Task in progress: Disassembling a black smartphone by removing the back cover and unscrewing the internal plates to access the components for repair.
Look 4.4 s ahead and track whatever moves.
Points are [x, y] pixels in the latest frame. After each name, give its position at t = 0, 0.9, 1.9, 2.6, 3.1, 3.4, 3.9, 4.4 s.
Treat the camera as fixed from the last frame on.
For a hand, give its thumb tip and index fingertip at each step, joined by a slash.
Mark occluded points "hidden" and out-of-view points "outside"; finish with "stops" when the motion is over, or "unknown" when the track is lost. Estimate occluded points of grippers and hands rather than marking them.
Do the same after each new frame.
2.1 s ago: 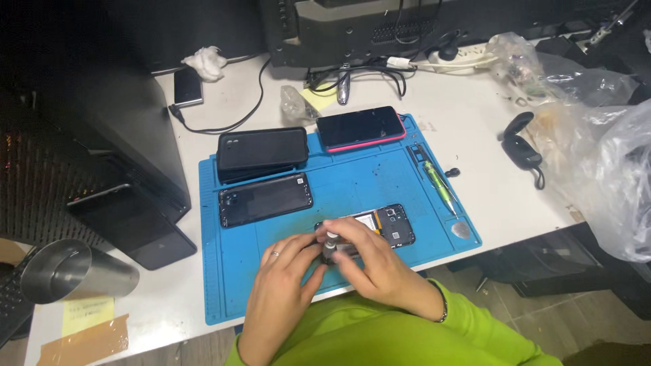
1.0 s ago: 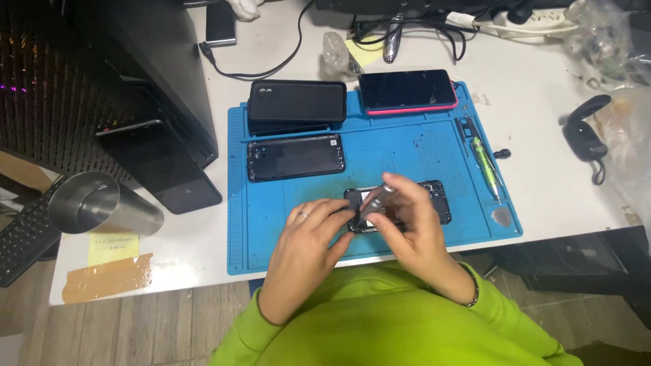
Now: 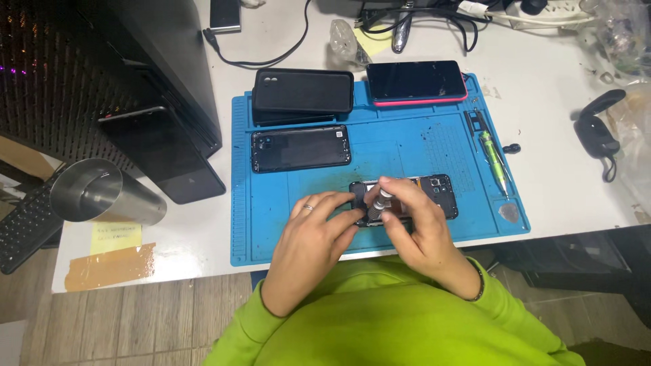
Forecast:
silver precision screwdriver: [379, 204] [380, 204] [396, 201] [440, 199] stops
left hand: [351, 229]/[361, 217] [352, 230]/[362, 216] [359, 230]/[363, 213] [380, 227]/[376, 228] [381, 227]/[379, 218] [374, 210]/[369, 203] [364, 240]/[362, 238] [362, 190]/[360, 186]
right hand: [380, 215]/[381, 178] [379, 216]/[384, 178] [389, 214]/[411, 179] [427, 210]/[473, 180] [432, 207]/[479, 172] stops

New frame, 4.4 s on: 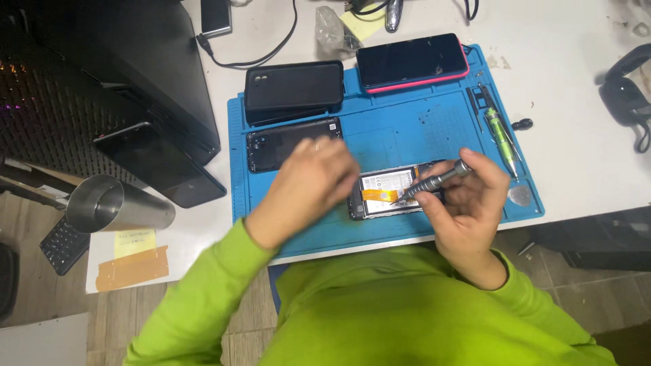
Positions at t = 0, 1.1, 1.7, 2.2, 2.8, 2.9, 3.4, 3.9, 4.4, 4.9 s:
silver precision screwdriver: [432, 183] [430, 181] [432, 183] [433, 183] [371, 182] [371, 182] [367, 186] [364, 191] [354, 198] [353, 195]
left hand: [353, 181]/[350, 177] [352, 213]/[350, 217] [360, 218]/[358, 214] [363, 216]/[363, 210] [334, 223]/[351, 201] [333, 223]/[351, 200] [328, 224]/[348, 200] stops
right hand: [423, 192]/[471, 151] [422, 192]/[468, 148] [418, 194]/[457, 154] [418, 193]/[459, 154] [364, 201]/[381, 154] [363, 201]/[380, 154] [359, 204]/[376, 157] [359, 208]/[368, 166] [356, 214]/[352, 177] [349, 211]/[353, 167]

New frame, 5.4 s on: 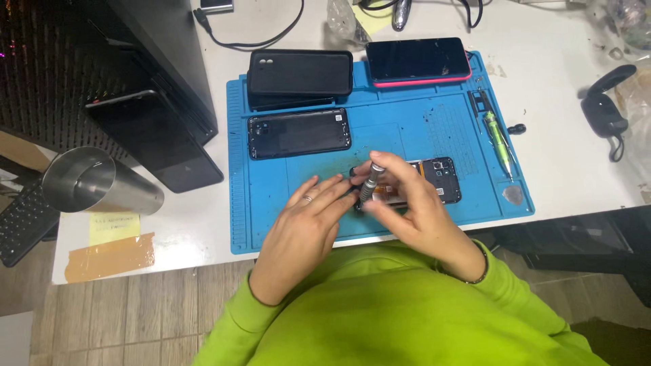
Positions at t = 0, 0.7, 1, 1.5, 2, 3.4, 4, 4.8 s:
silver precision screwdriver: [370, 183] [373, 188] [376, 186] [378, 181] [391, 180] [378, 189] stops
left hand: [334, 214]/[358, 197] [335, 214]/[359, 196] [335, 214]/[360, 195] [337, 214]/[360, 196] [352, 212]/[359, 204] stops
right hand: [368, 203]/[370, 153] [376, 199]/[369, 158] [377, 198]/[377, 160] [377, 200]/[385, 151] [386, 198]/[412, 150] [375, 204]/[382, 163] [371, 206]/[380, 159] [376, 203]/[387, 158]

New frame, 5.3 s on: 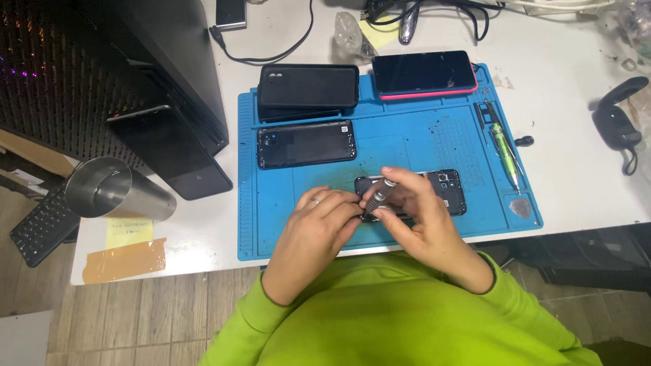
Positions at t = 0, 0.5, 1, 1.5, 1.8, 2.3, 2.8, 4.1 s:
silver precision screwdriver: [379, 196] [379, 198] [389, 192] [429, 182] [436, 182] [439, 184] [437, 180] [436, 177]
left hand: [358, 221]/[360, 213] [357, 221]/[361, 213] [360, 220]/[362, 214] [367, 225]/[371, 217] [375, 226]/[378, 213] [380, 224]/[382, 214] [379, 219]/[381, 210] [371, 157]/[362, 154]
right hand: [375, 214]/[381, 170] [377, 215]/[384, 171] [387, 209]/[408, 163] [417, 196]/[472, 151] [425, 196]/[474, 156] [428, 197]/[473, 158] [425, 195]/[474, 155] [423, 191]/[482, 147]

